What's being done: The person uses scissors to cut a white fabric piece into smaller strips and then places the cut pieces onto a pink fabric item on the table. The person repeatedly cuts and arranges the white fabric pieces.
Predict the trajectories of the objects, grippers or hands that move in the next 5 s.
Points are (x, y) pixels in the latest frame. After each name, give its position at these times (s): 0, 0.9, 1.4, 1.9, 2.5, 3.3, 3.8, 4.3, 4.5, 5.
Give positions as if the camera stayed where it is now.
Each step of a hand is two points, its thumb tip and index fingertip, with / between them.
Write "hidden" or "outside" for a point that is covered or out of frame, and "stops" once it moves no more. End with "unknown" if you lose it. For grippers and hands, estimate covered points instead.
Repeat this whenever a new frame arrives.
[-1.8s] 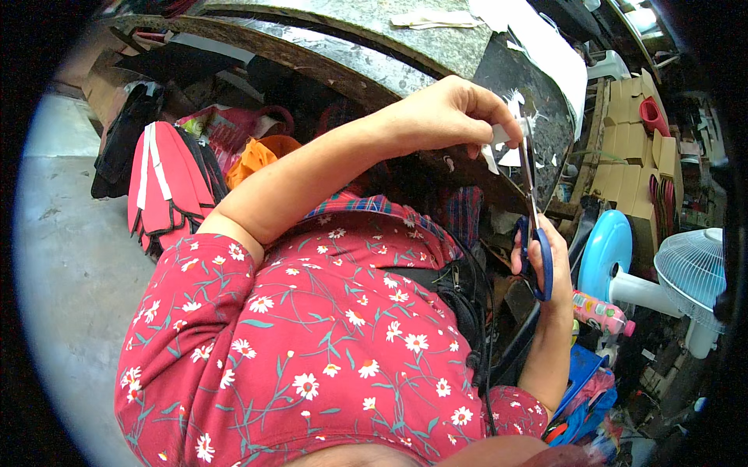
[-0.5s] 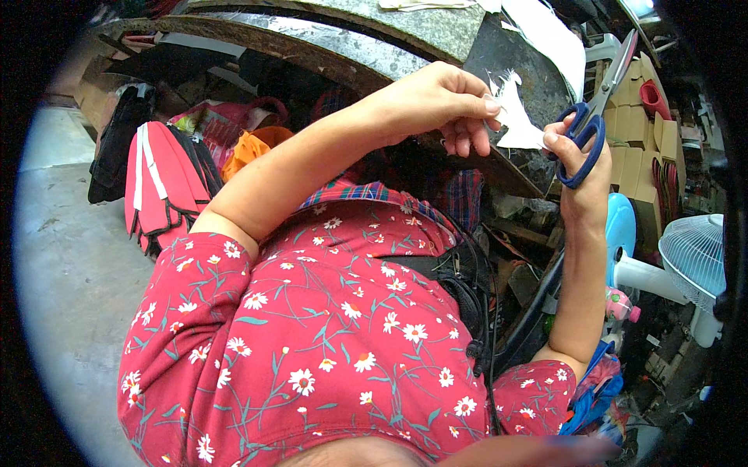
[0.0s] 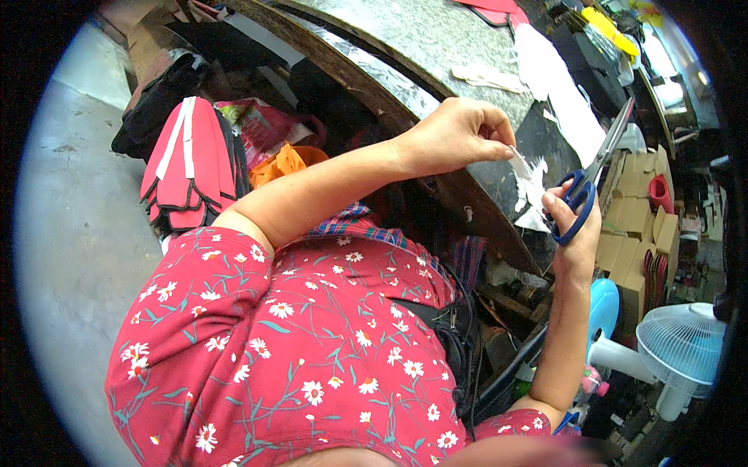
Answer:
blue-handled scissors: (590, 177) (545, 76) (582, 110) (603, 198) (597, 197) (511, 60) (538, 137) (609, 233) (610, 229) (618, 205)
bunch of white fabric strips: (489, 78) (489, 78) (518, 90) (519, 99) outside outside outside outside outside outside
left hand: (514, 152)/(512, 151) (498, 82)/(498, 73) (492, 94)/(496, 86) (502, 101)/(501, 88) outside outside outside outside outside (529, 183)/(556, 177)
right hand: (546, 195)/(564, 185) (525, 86)/(534, 73) (553, 130)/(569, 134) (572, 199)/(586, 198) (566, 201)/(579, 202) (514, 85)/(544, 60) (539, 174)/(561, 157) (596, 236)/(594, 239) (592, 230)/(596, 233) (590, 208)/(602, 209)

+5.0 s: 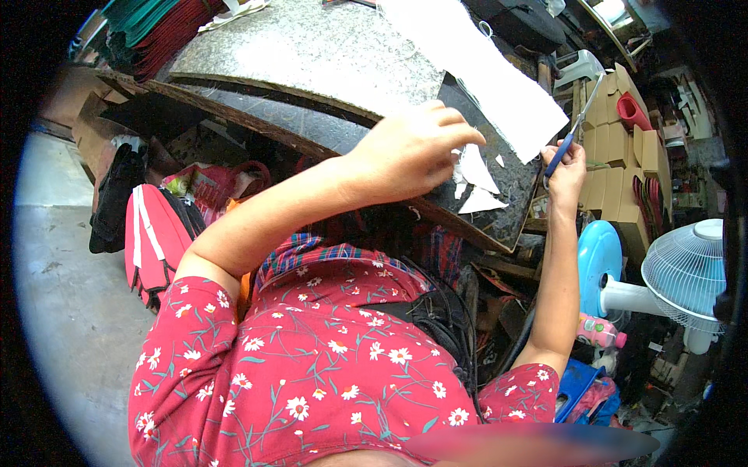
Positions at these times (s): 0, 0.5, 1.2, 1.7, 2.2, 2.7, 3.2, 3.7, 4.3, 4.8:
blue-handled scissors: (573, 132) (597, 119) (645, 164) (647, 236) (590, 150) (617, 139) (623, 125) (620, 131) (662, 93) (621, 151)
large white fabric piece: (485, 70) (486, 64) (535, 94) (554, 133) (480, 124) (495, 120) (501, 121) (500, 118) (517, 84) (476, 89)
left hand: (449, 160)/(475, 144) (481, 166)/(494, 143) (526, 222)/(523, 241) (512, 76)/(508, 76) (420, 96)/(408, 57) (460, 183)/(473, 157) (493, 191)/(498, 182) (467, 270)/(447, 238) (522, 138)/(538, 133) (420, 63)/(426, 59)
right hand: (542, 145)/(557, 141) (570, 118)/(583, 124) (617, 167)/(621, 156) (618, 249)/(618, 223) (560, 160)/(570, 152) (592, 139)/(597, 136) (597, 127)/(601, 124) (593, 135)/(599, 132) (634, 105)/(629, 88) (589, 168)/(604, 154)

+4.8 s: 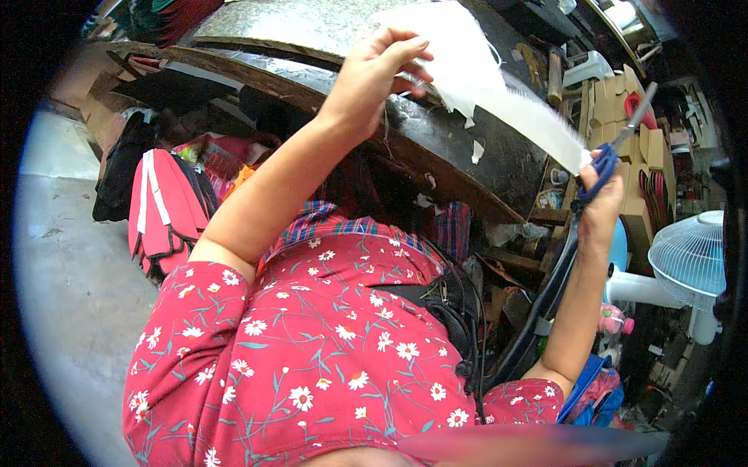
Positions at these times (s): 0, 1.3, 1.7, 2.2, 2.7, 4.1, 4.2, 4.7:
blue-handled scissors: (615, 149) (532, 280) (533, 275) (534, 273) (575, 259) (588, 136) (582, 141) (570, 171)
large white fabric piece: (473, 76) (495, 113) (487, 106) (499, 101) (495, 94) (496, 100) (494, 98) (496, 115)
left hand: (417, 45)/(423, 41) (521, 218)/(511, 233) (497, 235)/(503, 221) (506, 171)/(508, 162) (511, 142)/(510, 130) (486, 120)/(482, 112) (485, 122)/(482, 114) (490, 122)/(480, 106)
right hand: (580, 162)/(597, 149) (544, 299)/(515, 303) (539, 291)/(517, 295) (540, 290)/(517, 294) (583, 289)/(555, 272) (564, 162)/(570, 146) (558, 171)/(565, 154) (541, 200)/(555, 183)

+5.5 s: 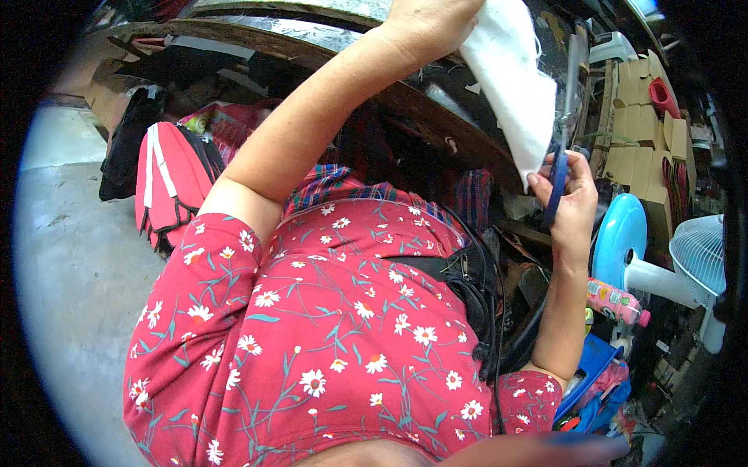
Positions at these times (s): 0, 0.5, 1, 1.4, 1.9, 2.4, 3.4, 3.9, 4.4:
blue-handled scissors: (562, 146) (585, 102) (547, 159) (532, 244) (516, 244) (511, 225) (502, 186) (502, 140) (487, 92)
large white fabric piece: (514, 82) (481, 87) (458, 79) (465, 81) (462, 84) (459, 77) (456, 72) (462, 64) (458, 56)
left hand: (474, 9)/outside (432, 117)/(393, 113) (386, 112)/(415, 101) (476, 181)/(469, 185) (496, 171)/(488, 189) (493, 176)/(485, 190) (474, 210)/(479, 206) (469, 228)/(462, 227) (461, 233)/(451, 234)
right hand: (530, 173)/(549, 157) (558, 120)/(573, 113) (555, 186)/(535, 185) (539, 267)/(517, 266) (521, 260)/(502, 269) (521, 240)/(497, 253) (518, 193)/(491, 220) (518, 149)/(483, 184) (507, 91)/(461, 125)

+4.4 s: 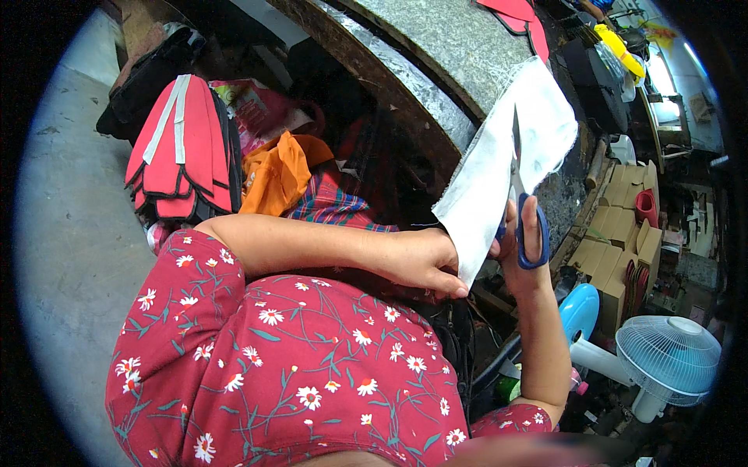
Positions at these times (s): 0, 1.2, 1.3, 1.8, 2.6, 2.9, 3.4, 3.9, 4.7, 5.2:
blue-handled scissors: (519, 190) (522, 215) (523, 216) (540, 192) (572, 173) (604, 200) (595, 236) (603, 238) (524, 264) (521, 260)
large white fabric piece: (514, 158) (554, 156) stops
triangular white fabric piece: hidden (439, 197) (436, 197) (427, 191) (423, 223) (495, 253) (539, 252) (534, 230) (546, 157) (546, 160)
left hand: (463, 298)/(450, 296) (421, 291)/(421, 283) (418, 294)/(418, 285) (378, 282)/(391, 273) (396, 277)/(390, 257) (422, 317)/(416, 289) (483, 244)/(482, 237) (503, 210)/(524, 167) (535, 186)/(566, 120) (526, 183)/(575, 123)
right hand: (537, 196)/(485, 208) (546, 217)/(504, 249) (540, 218)/(507, 250) (554, 192)/(531, 226) (564, 168)/(568, 196) (613, 227)/(574, 217) (547, 260)/(550, 233) (562, 234)/(578, 226) (517, 300)/(499, 277) (511, 297)/(498, 287)

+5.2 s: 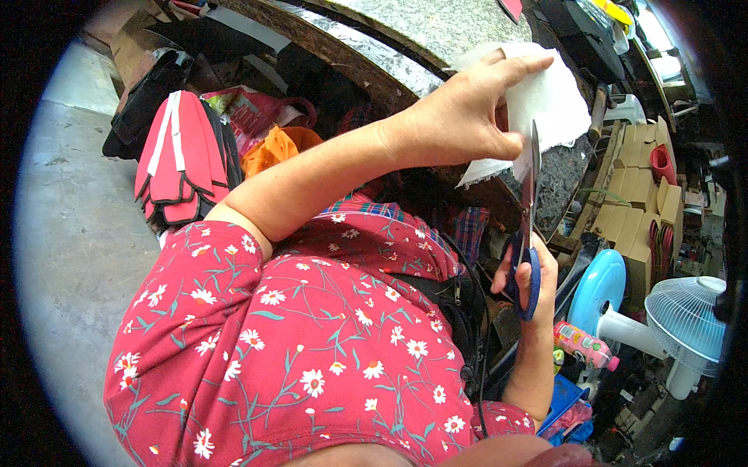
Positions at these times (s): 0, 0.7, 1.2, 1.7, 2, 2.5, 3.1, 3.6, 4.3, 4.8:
blue-handled scissors: (527, 222) (525, 228) (530, 227) (526, 225) (528, 226) (537, 221) (544, 210) (556, 198) (582, 164) (560, 174)
triangular white fabric piece: (528, 107) (530, 114) (557, 133) (554, 138) (549, 136) (555, 135) (550, 134) (558, 135) (540, 107) (544, 76)
left hand: (514, 135)/(550, 62) (524, 139)/(547, 70) (531, 181)/(564, 96) (528, 164)/(553, 84) (530, 161)/(552, 88) (544, 176)/(564, 99) (545, 161)/(559, 81) (552, 175)/(564, 98) (574, 89)/(573, 68) (552, 85)/(552, 57)
right hand: (519, 262)/(508, 256) (521, 274)/(503, 260) (531, 272)/(502, 259) (524, 268)/(500, 255) (529, 268)/(504, 262) (536, 258)/(511, 250) (544, 240)/(517, 237) (547, 213)/(533, 224) (585, 170)/(563, 184) (546, 188)/(543, 198)

